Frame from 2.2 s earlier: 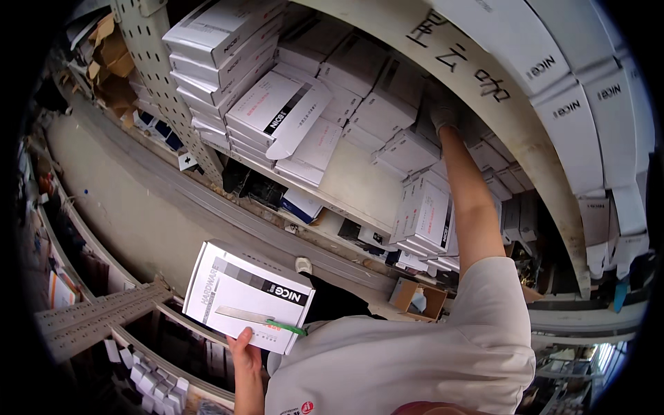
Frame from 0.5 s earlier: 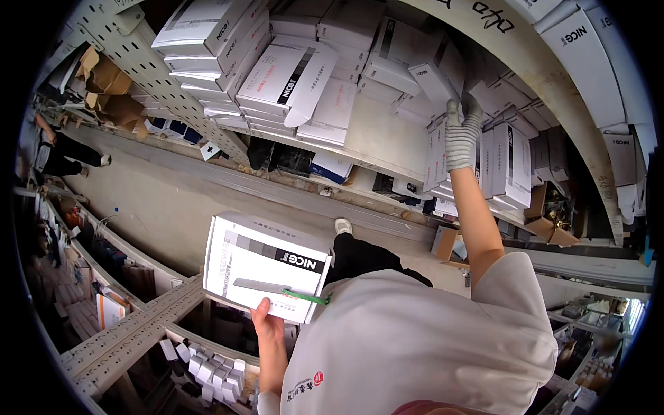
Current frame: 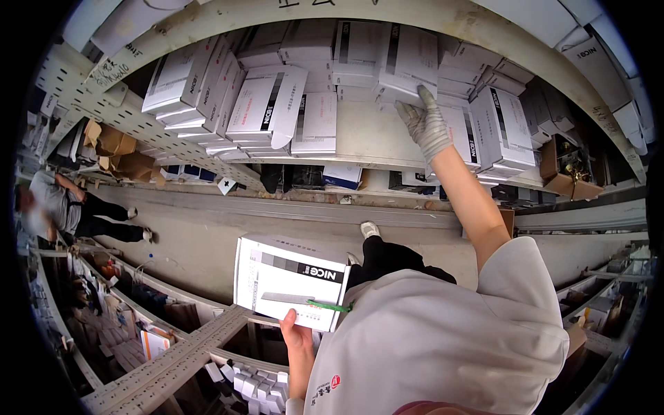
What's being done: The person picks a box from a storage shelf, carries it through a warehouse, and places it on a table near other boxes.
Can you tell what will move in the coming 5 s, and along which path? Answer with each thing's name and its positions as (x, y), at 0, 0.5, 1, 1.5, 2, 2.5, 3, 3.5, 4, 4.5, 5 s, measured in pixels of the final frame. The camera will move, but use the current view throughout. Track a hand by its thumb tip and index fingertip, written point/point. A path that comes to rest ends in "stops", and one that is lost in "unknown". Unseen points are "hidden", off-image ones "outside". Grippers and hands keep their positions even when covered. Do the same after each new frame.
larger white NICE box: (292, 282) (297, 276) (299, 279) (296, 279) (286, 288) (267, 314) (248, 325) (238, 324) (178, 299) (130, 269) (101, 248)
smaller white NICE box: (408, 64) (373, 110) (368, 116) (343, 149) (303, 232) (270, 270) (235, 288) (228, 288) (176, 269) (143, 265) (109, 248)
green-handled knife: (308, 302) (312, 295) (317, 298) (316, 297) (322, 285) (304, 302) (296, 305) (210, 274) (161, 248) hidden hidden
left hand: (292, 312)/(287, 291) (297, 306)/(293, 284) (302, 309)/(297, 288) (300, 310)/(293, 288) (303, 302)/(293, 286) (283, 316)/(269, 301) (254, 327)/(244, 315) (246, 324)/(237, 314) (175, 301)/(183, 286) (142, 283)/(150, 271) (105, 259)/(113, 252)
right hand: (422, 87)/(415, 88) (429, 132)/(422, 117) (426, 136)/(415, 118) (406, 152)/(392, 137) (356, 225)/(343, 207) (325, 299)/(315, 240) (315, 296)/(307, 290) (219, 250)/(234, 258) (157, 250)/(173, 262) (125, 253)/(139, 243) (99, 238)/(110, 228)

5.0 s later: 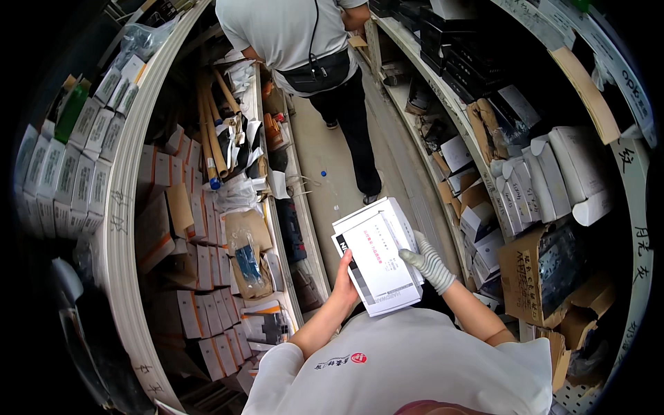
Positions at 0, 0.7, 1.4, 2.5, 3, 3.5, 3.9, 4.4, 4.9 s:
larger white NICE box: (358, 220) (302, 101) (301, 22) outside outside outside outside stops
smaller white NICE box: (381, 260) (333, 112) (318, 21) outside outside outside outside stops
left hand: (349, 249)/(364, 245) (324, 119)/(316, 129) (312, 20)/(312, 28) outside outside outside outside outside outside
right hand: (399, 253)/(407, 231) (336, 79)/(334, 95) (323, 8)/(320, 20) outside outside outside outside stops

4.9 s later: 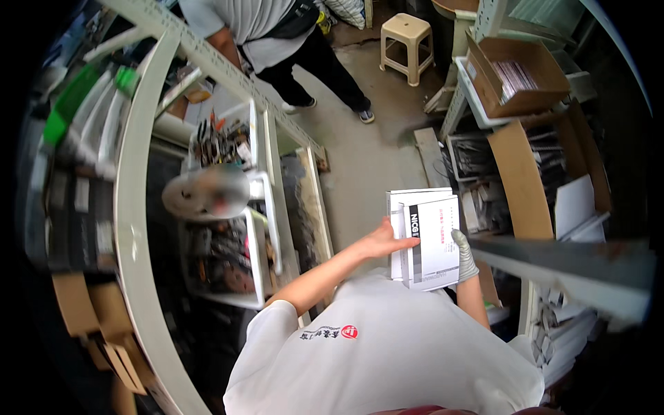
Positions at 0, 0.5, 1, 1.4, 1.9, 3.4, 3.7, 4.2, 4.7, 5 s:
larger white NICE box: (397, 223) (384, 84) (336, 28) (279, 16) (229, 33) (123, 124) (110, 136) (104, 142) (101, 153) (97, 152)
smaller white NICE box: (433, 243) (414, 91) (359, 23) (295, 5) (238, 19) (128, 111) (114, 125) (105, 133) (104, 144) (100, 146)
left hand: (417, 246)/(410, 218) (398, 88)/(394, 86) (350, 27)/(343, 37) (287, 6)/(285, 14) (232, 21)/(236, 28) (127, 115)/(133, 119) (113, 126)/(118, 129) (102, 137)/(109, 139) (101, 148)/(106, 151) (98, 150)/(102, 151)
right hand: (456, 233)/(435, 225) (428, 77)/(416, 86) (363, 4)/(356, 17) outside/(292, 8) (234, 13)/(237, 24) (122, 110)/(127, 113) (109, 123)/(113, 127) (103, 130)/(106, 134) (102, 141)/(104, 143) (98, 142)/(101, 144)

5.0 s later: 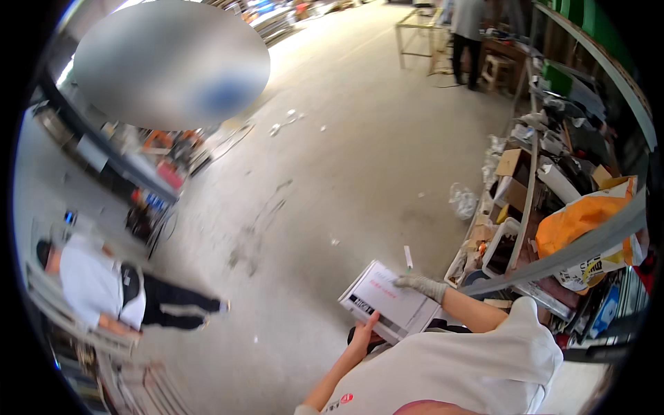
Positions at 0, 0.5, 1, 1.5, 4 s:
larger white NICE box: (351, 294) (301, 199) (286, 127) (285, 85) hidden
smaller white NICE box: (392, 303) (329, 196) (304, 120) (297, 80) hidden
left hand: (377, 313)/(378, 314) (314, 199)/(321, 211) (294, 123)/(299, 135) (289, 80)/(295, 89) (232, 24)/(228, 22)
right hand: (396, 282)/(392, 284) (330, 178)/(330, 187) (306, 108)/(307, 117) (299, 71)/(299, 78) unknown

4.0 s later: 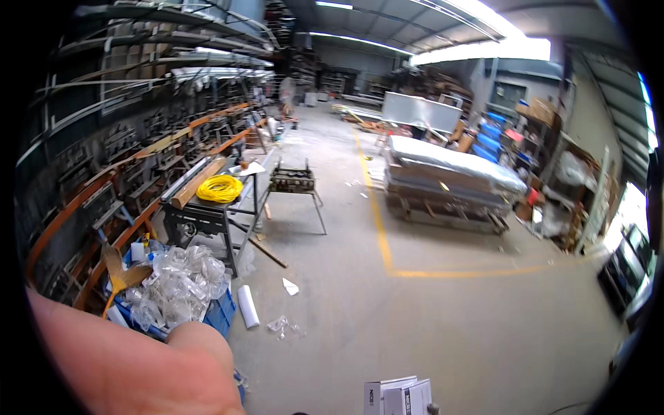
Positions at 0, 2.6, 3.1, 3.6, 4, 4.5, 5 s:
larger white NICE box: hidden (369, 142) (373, 134) (389, 136) (400, 138) (419, 135) (439, 140)
smaller white NICE box: hidden (377, 143) (380, 135) (393, 136) (403, 137) (421, 136) (440, 140)

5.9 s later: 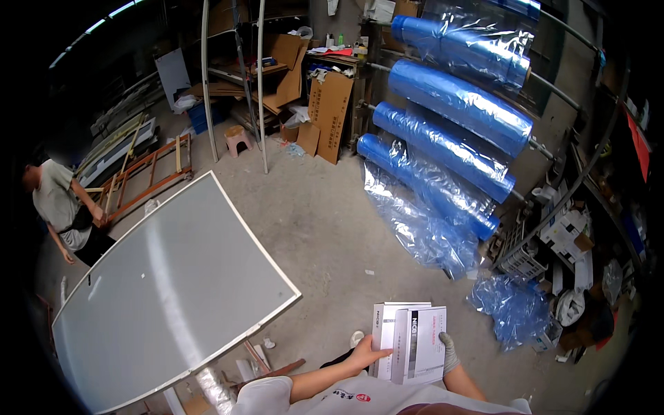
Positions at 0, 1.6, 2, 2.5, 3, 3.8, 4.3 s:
larger white NICE box: (385, 332) (334, 98) (326, 86) (319, 84) (296, 82) (276, 96) (277, 92)
smaller white NICE box: (421, 344) (344, 82) (335, 72) (323, 70) (307, 62) (273, 66) (273, 63)
left hand: (390, 350)/(382, 340) (333, 98)/(335, 103) (326, 82)/(328, 86) (318, 80)/(320, 83) (293, 82)/(293, 85) (274, 94)/(272, 100) (276, 92)/(274, 94)

